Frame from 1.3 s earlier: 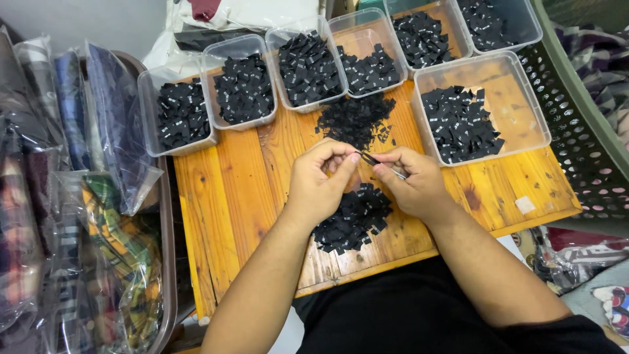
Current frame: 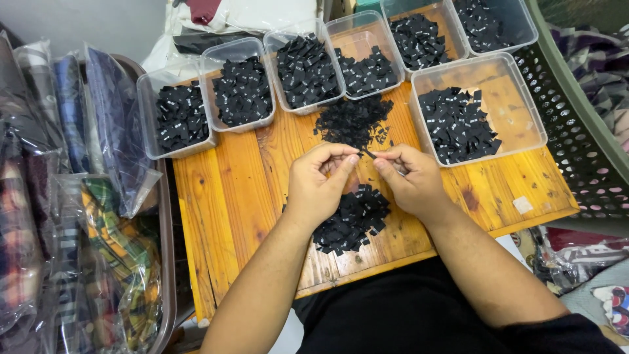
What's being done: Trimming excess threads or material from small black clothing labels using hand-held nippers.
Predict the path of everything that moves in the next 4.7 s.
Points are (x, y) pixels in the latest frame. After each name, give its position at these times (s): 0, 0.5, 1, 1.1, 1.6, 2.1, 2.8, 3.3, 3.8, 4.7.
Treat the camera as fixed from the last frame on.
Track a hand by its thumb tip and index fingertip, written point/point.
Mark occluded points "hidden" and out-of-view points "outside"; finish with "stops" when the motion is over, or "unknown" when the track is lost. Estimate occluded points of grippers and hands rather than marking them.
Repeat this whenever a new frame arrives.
small metal thread nippers: (385, 163) (383, 165) (382, 167) (382, 167) (394, 154) (385, 156) (383, 160) (382, 165) (388, 162) (398, 149)
small black clothing label: (360, 153) (357, 153) (358, 156) (358, 156) (344, 144) (324, 140) (348, 149) (355, 149) (361, 152) (367, 153)
left hand: (359, 161)/(362, 155) (358, 161)/(360, 158) (360, 164)/(362, 163) (360, 165)/(362, 163) (340, 150)/(345, 136) (331, 145)/(330, 133) (347, 153)/(340, 147) (349, 152)/(348, 144) (360, 158)/(358, 143) (352, 152)/(353, 143)
right hand: (380, 159)/(377, 159) (377, 165)/(375, 160) (374, 165)/(371, 161) (373, 164)/(372, 160) (384, 148)/(381, 136) (368, 153)/(368, 136) (375, 159)/(370, 136) (371, 161)/(368, 150) (375, 156)/(372, 144) (383, 150)/(378, 151)

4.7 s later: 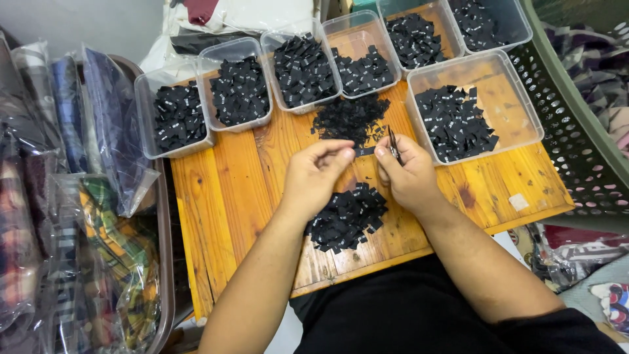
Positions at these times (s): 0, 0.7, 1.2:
small metal thread nippers: (394, 148) (394, 148) (383, 158)
left hand: (348, 150)/(349, 141) (350, 152)/(351, 148) (350, 157)/(352, 157)
right hand: (379, 148)/(374, 149) (379, 148)/(374, 148) (364, 162)/(363, 164)

